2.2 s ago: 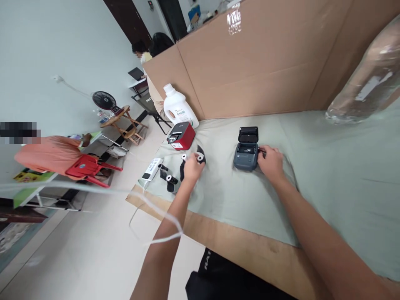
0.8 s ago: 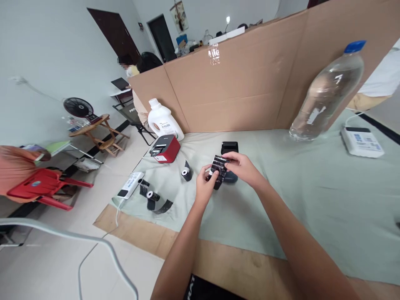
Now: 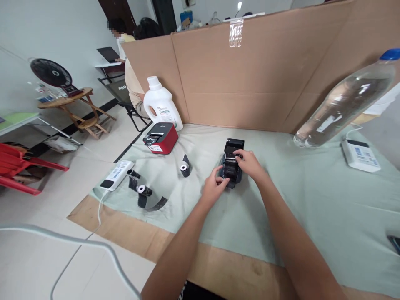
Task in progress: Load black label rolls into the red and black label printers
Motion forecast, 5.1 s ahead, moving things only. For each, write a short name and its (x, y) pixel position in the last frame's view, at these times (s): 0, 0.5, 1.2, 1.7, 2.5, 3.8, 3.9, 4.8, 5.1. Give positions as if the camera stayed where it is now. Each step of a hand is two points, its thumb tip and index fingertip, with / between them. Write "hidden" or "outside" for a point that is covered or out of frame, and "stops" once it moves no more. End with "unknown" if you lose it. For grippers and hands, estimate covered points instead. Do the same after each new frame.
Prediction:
black label printer: (232, 166) (232, 165) (230, 169) (231, 169) (228, 169) (230, 167) (227, 167) (334, 175) (331, 180)
left hand: (228, 179)/(223, 167) (229, 179)/(222, 166) (231, 181)/(221, 164) (229, 179)/(218, 164) (226, 179)/(218, 164) (222, 154)/(221, 150) (217, 151)/(220, 149) (226, 173)/(229, 165) (188, 163)/(180, 158)
right hand: (236, 157)/(231, 154) (238, 148)/(239, 142) (233, 162)/(235, 154) (234, 163)/(234, 154) (237, 157)/(228, 151) (232, 162)/(244, 150) (223, 164)/(238, 150) (318, 176)/(347, 164) (277, 193)/(287, 176)

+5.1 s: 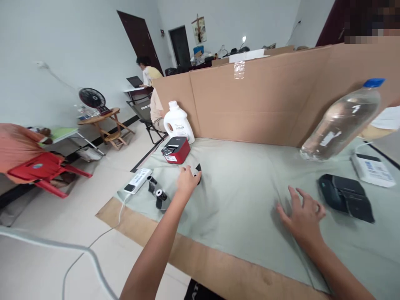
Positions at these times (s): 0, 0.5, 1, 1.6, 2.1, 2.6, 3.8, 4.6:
red label printer: (176, 150) (176, 150) (176, 150) (175, 150) (191, 147) (241, 175) (236, 174) (235, 172)
black label roll: (197, 175) (197, 176) (189, 186) stops
left hand: (199, 172)/(192, 168) (200, 180)/(200, 176) (189, 181)/(183, 176) (166, 147)/(167, 149) (178, 148)/(182, 145) (225, 176)/(227, 169) (222, 178)/(226, 174) (224, 180)/(224, 169)
right hand: (282, 203)/(291, 187) (281, 203)/(287, 187) (281, 204)/(288, 189) (181, 161)/(186, 149) unknown

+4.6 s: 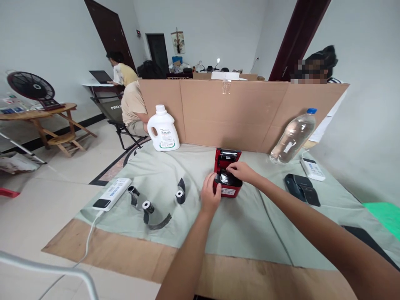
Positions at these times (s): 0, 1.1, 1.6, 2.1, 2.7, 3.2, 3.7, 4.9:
black label roll: (180, 196) (180, 196) (180, 196) (180, 196) (180, 196) (203, 182) (223, 173) (227, 173)
black label roll: (227, 177) (195, 162) (157, 163) (158, 165) (158, 171) stops
right hand: (229, 167)/(226, 172) (187, 156)/(194, 158) (157, 163)/(160, 161) (155, 165)/(156, 162) (165, 188)/(168, 185) (201, 184)/(204, 177) (231, 174)/(223, 163) (234, 178)/(228, 166)

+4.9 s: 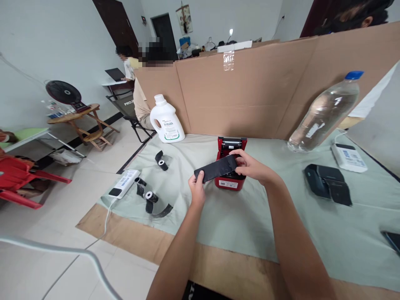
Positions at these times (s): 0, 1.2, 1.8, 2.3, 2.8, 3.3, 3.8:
black label roll: (227, 165) (228, 173) (232, 176) hidden hidden hidden hidden
left hand: (202, 170)/(204, 177) (227, 180)/(225, 193) (233, 185)/(231, 200) (216, 176)/(222, 189) (218, 173)/(221, 162) (177, 163)/(178, 158) (163, 167)/(163, 167)
right hand: (235, 170)/(229, 157) (240, 146)/(240, 146) (243, 156)/(246, 150) (242, 162)/(242, 153) (241, 163)/(241, 153) (246, 164)/(243, 158) (246, 163)/(243, 159)

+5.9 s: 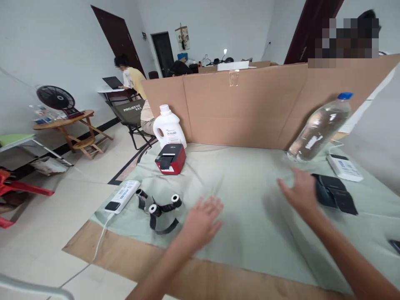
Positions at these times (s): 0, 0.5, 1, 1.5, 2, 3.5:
black label printer: (328, 191) (306, 185) (234, 182) (235, 185) (232, 187) (238, 183)
left hand: (218, 219)/(223, 204) (233, 252)/(238, 229) unknown
right hand: (276, 179)/(284, 167) (295, 185)/(314, 173) (226, 184)/(237, 171) (248, 182)/(243, 174) (247, 182)/(242, 177) (236, 155)/(235, 155)

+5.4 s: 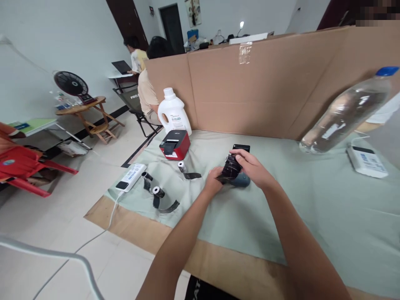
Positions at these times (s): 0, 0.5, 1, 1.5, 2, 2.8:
black label roll: (232, 166) (240, 167) (239, 169) (239, 171) (240, 175) hidden
right hand: (235, 157)/(228, 153) (244, 165)/(238, 158) (241, 163)/(235, 157) (243, 164)/(237, 160) (247, 155)/(242, 154) (233, 166)/(239, 157)

